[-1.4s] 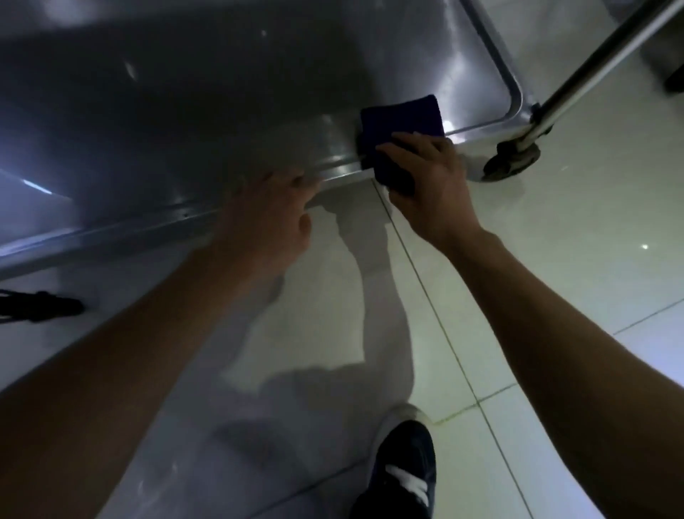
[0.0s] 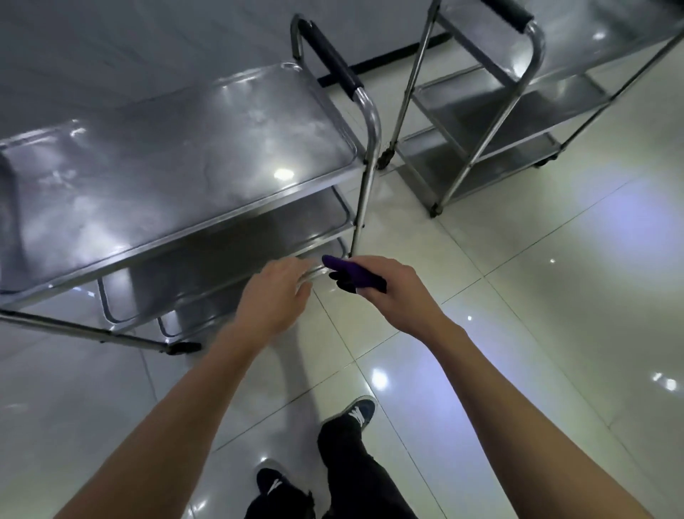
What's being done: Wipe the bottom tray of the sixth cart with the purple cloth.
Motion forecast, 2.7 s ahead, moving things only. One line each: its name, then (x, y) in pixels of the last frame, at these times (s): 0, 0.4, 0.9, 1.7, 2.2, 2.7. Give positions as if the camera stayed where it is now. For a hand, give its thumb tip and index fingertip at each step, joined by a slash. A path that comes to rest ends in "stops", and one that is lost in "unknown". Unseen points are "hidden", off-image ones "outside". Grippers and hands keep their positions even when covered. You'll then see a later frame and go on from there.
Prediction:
purple cloth: (351, 274) (400, 203) (397, 126) (345, 8) (334, 65) (334, 71)
left hand: (308, 283)/(309, 264) (361, 202)/(363, 189) (369, 126)/(375, 120) (329, 12)/(330, 5) (304, 85)/(307, 75) (314, 87)/(309, 86)
right hand: (361, 291)/(345, 265) (414, 218)/(398, 185) (404, 128)/(388, 101) (367, 21)/(352, 2) (330, 95)/(324, 79) (339, 86)/(335, 80)

